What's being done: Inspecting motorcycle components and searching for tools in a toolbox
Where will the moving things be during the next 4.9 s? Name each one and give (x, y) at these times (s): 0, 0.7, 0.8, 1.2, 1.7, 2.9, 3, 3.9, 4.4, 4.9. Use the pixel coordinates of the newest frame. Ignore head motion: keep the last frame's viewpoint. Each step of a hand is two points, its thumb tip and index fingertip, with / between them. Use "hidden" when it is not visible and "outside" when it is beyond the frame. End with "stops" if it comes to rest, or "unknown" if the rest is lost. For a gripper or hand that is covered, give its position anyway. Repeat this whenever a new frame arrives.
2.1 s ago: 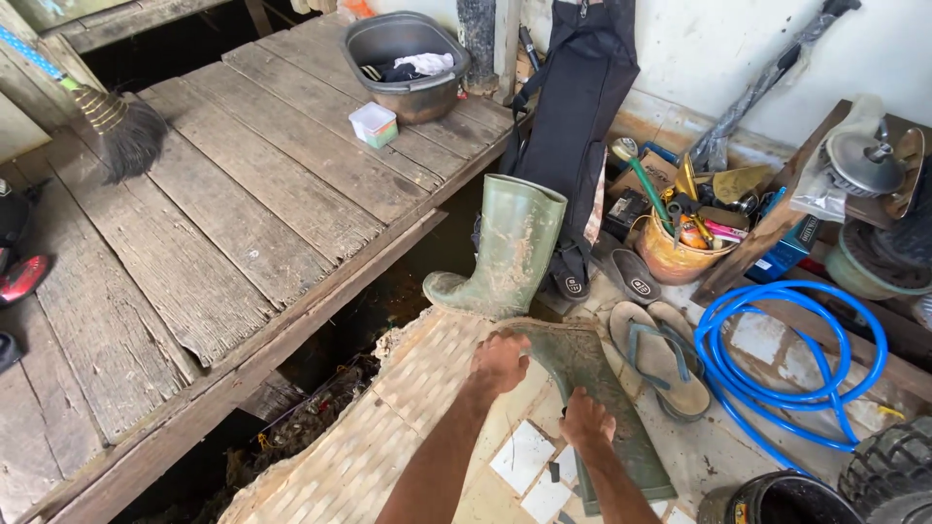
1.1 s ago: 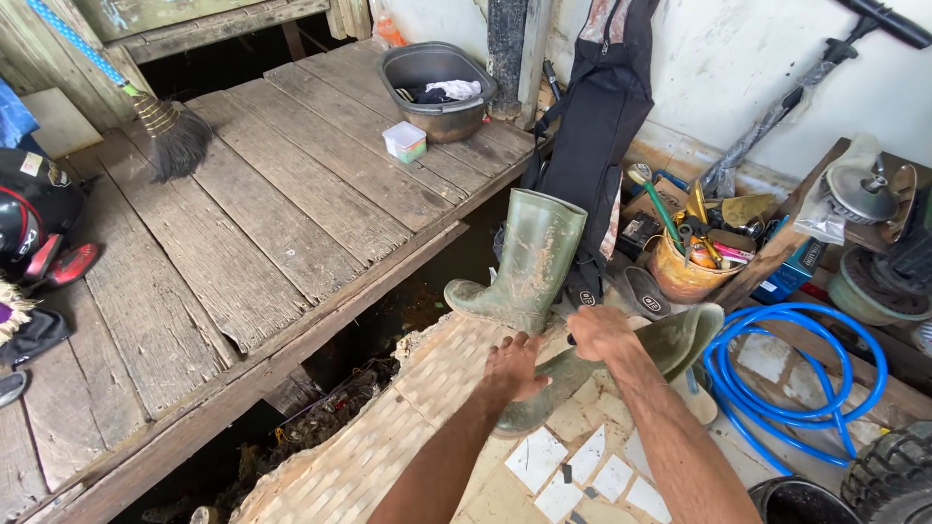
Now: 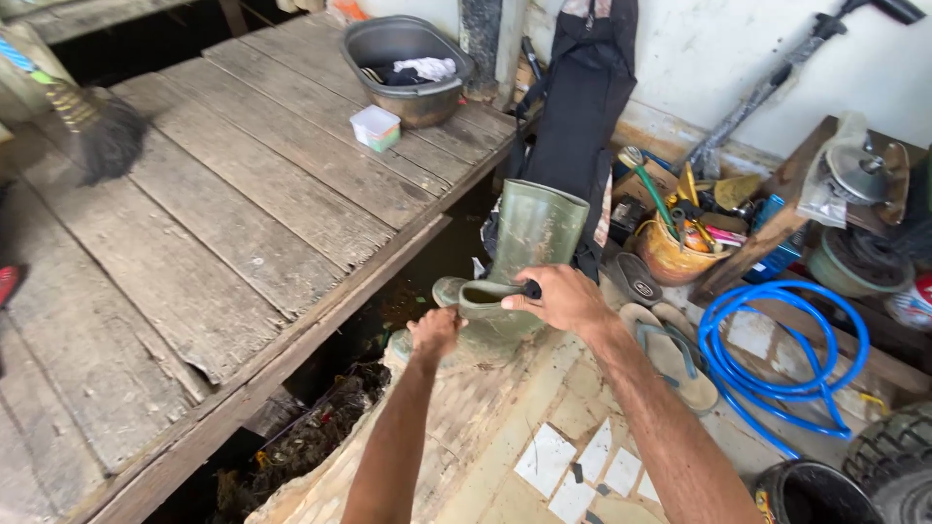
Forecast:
green rubber boot: (488, 323) (500, 285) (498, 286) (502, 282) (491, 285) (472, 271) stops
black cloth: (530, 290) (544, 265) (545, 264) (561, 267) (597, 275) hidden hidden (800, 318) (761, 285) (738, 269)
left hand: (463, 323)/(459, 324) (488, 296)/(468, 281) (489, 295)/(468, 280) (499, 318)/(474, 296) (520, 339)/(507, 326) (674, 312)/(668, 295) (683, 308)/(675, 293) (691, 298)/(681, 298) (647, 267)/(638, 266) (625, 285)/(628, 280)
right hand: (501, 297)/(517, 279) (550, 276)/(541, 256) (550, 274)/(541, 254) (555, 266)/(551, 246) (595, 282)/(592, 260) (814, 327)/(809, 301) (829, 325)/(818, 303) (807, 330)/(814, 319) (772, 296)/(772, 280) (747, 277)/(754, 276)

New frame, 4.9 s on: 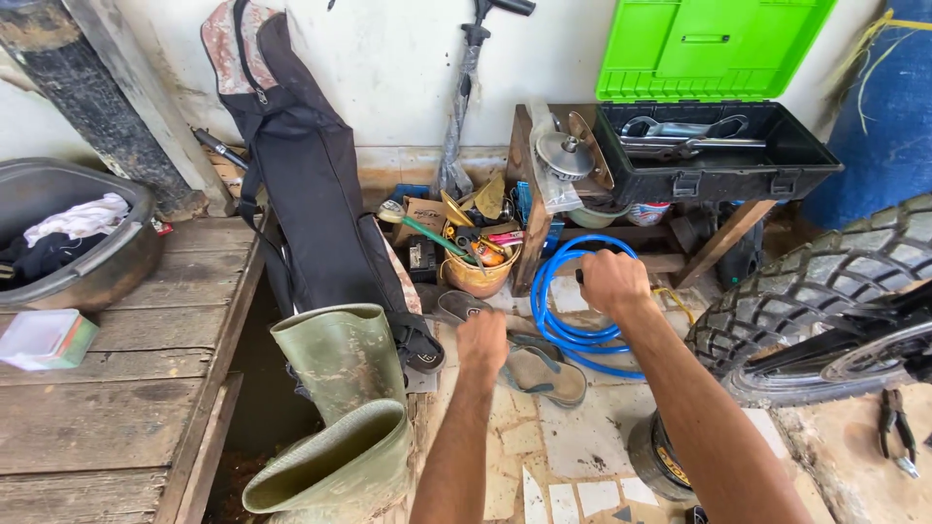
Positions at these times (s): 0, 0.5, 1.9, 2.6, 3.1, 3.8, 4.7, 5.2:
left hand: (501, 344)/(499, 334) (503, 351)/(495, 342) (566, 268)/(552, 266) (587, 225)/(575, 227) (620, 170)/(603, 176) (576, 128)/(568, 127) (559, 157)/(554, 136) (557, 156)/(553, 132)
right hand: (592, 282)/(593, 275) (577, 291)/(571, 277) (684, 204)/(681, 204) (706, 143)/(696, 139) (737, 116)/(736, 106) (693, 116)/(685, 99) (574, 152)/(569, 143) (570, 150)/(571, 142)

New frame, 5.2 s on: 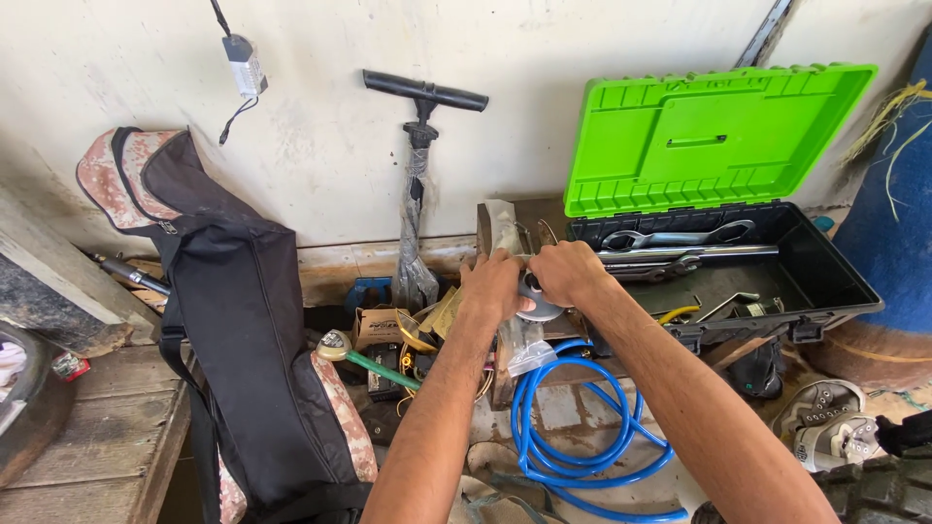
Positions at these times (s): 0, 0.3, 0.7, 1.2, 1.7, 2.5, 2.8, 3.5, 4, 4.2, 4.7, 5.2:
black cloth: hidden hidden hidden hidden hidden (558, 260) (583, 254) (598, 262) hidden hidden hidden hidden
round metal pulley: (534, 297) (535, 296) (538, 298) (541, 297) (537, 298) (537, 297) (533, 293) (533, 296) (519, 299) (512, 296) (508, 294) (504, 303)
left hand: (530, 306)/(524, 269) (531, 304)/(522, 265) (529, 310)/(526, 272) (530, 308)/(525, 272) (525, 309)/(523, 271) (525, 312)/(522, 277) (524, 310)/(515, 267) (531, 323)/(507, 275) (532, 320)/(483, 284) (528, 320)/(480, 287) (525, 318)/(473, 289) (499, 304)/(475, 277)
right hand: (547, 292)/(548, 279) (547, 291)/(549, 281) (544, 290)/(548, 282) (547, 290)/(549, 278) (550, 275)/(539, 276) (560, 271)/(561, 264) (577, 259)/(568, 246) (599, 270)/(592, 254) (556, 282)/(549, 272) (537, 273)/(536, 273) (537, 270)/(533, 278) (544, 280)/(539, 267)

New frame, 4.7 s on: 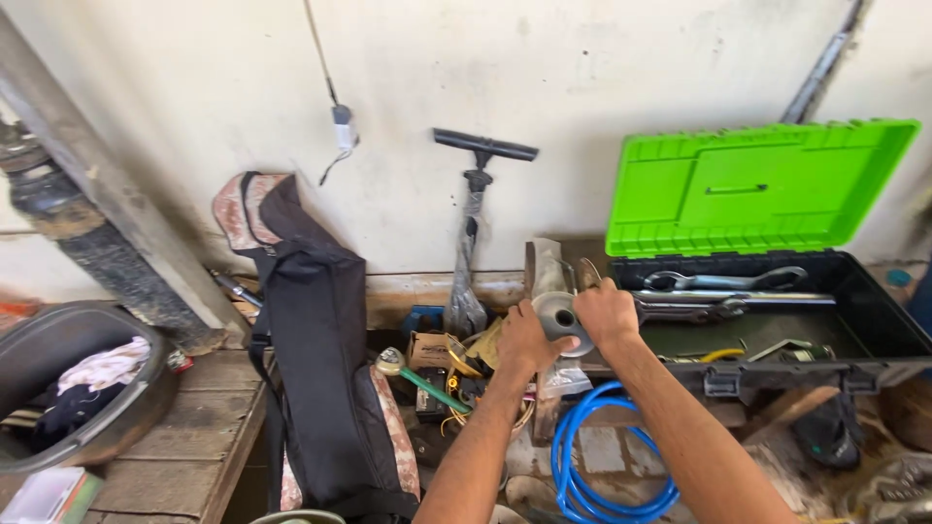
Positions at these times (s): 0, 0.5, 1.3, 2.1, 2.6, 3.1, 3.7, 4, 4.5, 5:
black cloth: hidden hidden hidden hidden (630, 307) (638, 309) (711, 252) outside hidden hidden
oblong chrome cover: (588, 275) (588, 275) (586, 311) (581, 305) (579, 303) (588, 299) (666, 213) (864, 50) hidden hidden
left hand: (578, 342)/(530, 313) (553, 328)/(532, 303) (602, 371)/(589, 363) (606, 369)/(596, 367) (589, 335)/(592, 337) (582, 318)/(588, 319) (658, 290)/(661, 296) (836, 134)/(829, 160) unknown
right hand: (592, 303)/(588, 310) (598, 309)/(593, 297) (612, 328)/(614, 319) (622, 327)/(624, 312) (648, 321)/(648, 310) (634, 312)/(633, 308) (679, 196)/(680, 224) (889, 38)/(874, 70) unknown

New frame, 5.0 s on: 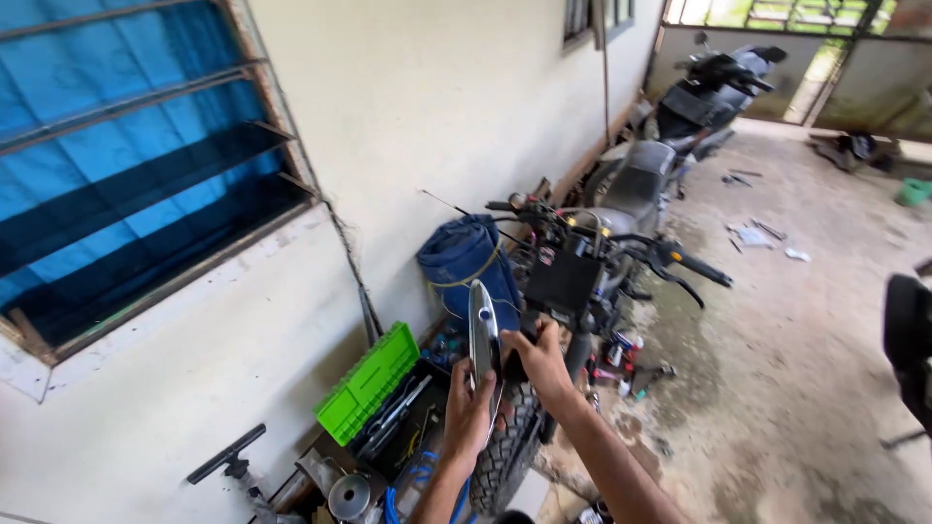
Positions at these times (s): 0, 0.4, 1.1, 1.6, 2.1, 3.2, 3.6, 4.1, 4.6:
black cloth: (515, 361) (544, 395) (621, 386) (788, 313) (787, 330) (797, 343) (778, 331) (765, 315) (731, 332)
oblong chrome cover: (482, 338) (537, 353) (635, 378) (749, 341) (751, 338) (751, 367) (732, 374) (724, 369) (711, 367)
left hand: (494, 371)/(488, 364) (532, 400)/(536, 366) (609, 421)/(622, 409) (735, 369)/(733, 362) (729, 365)/(728, 365) (724, 385)/(730, 390) (715, 394)/(713, 397) (716, 404)/(697, 393) (728, 402)/(706, 382)
right hand: (507, 332)/(531, 329) (545, 413)/(554, 369) (613, 400)/(625, 361) (791, 321)/(804, 287) (784, 336)/(791, 305) (778, 337)/(787, 324) (764, 327)/(770, 320) (755, 316)/(747, 311) (725, 336)/(729, 309)

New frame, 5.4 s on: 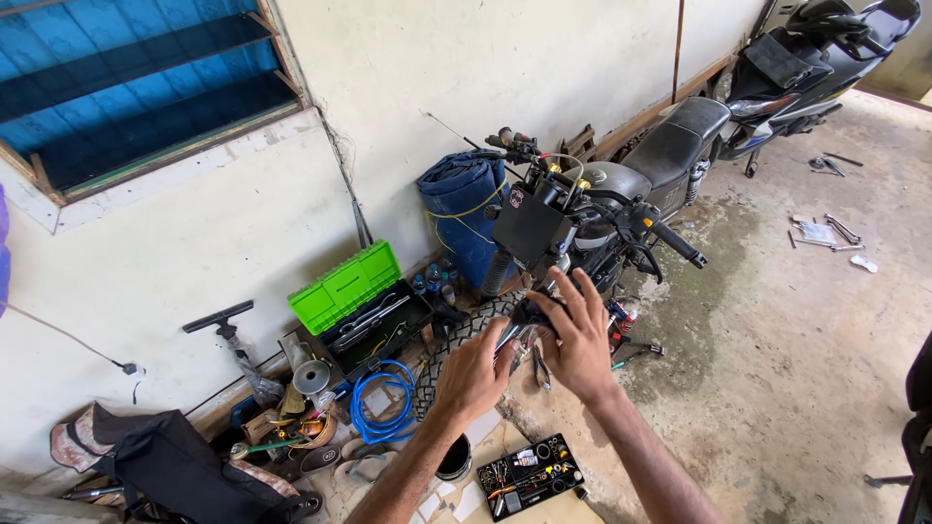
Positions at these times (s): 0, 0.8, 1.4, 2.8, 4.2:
black cloth: (533, 313) (568, 280) (591, 285) (598, 318) (490, 337)
oblong chrome cover: (510, 332) (536, 307) (557, 302) (553, 344) (464, 270)
left hand: (516, 342)/(510, 322) (534, 333)/(525, 324) (544, 336)/(536, 330) (552, 342)/(560, 353) (439, 285)/(459, 265)
right hand: (535, 324)/(530, 296) (567, 287)/(573, 261) (586, 291)/(602, 258) (590, 316)/(577, 337) (490, 363)/(479, 329)

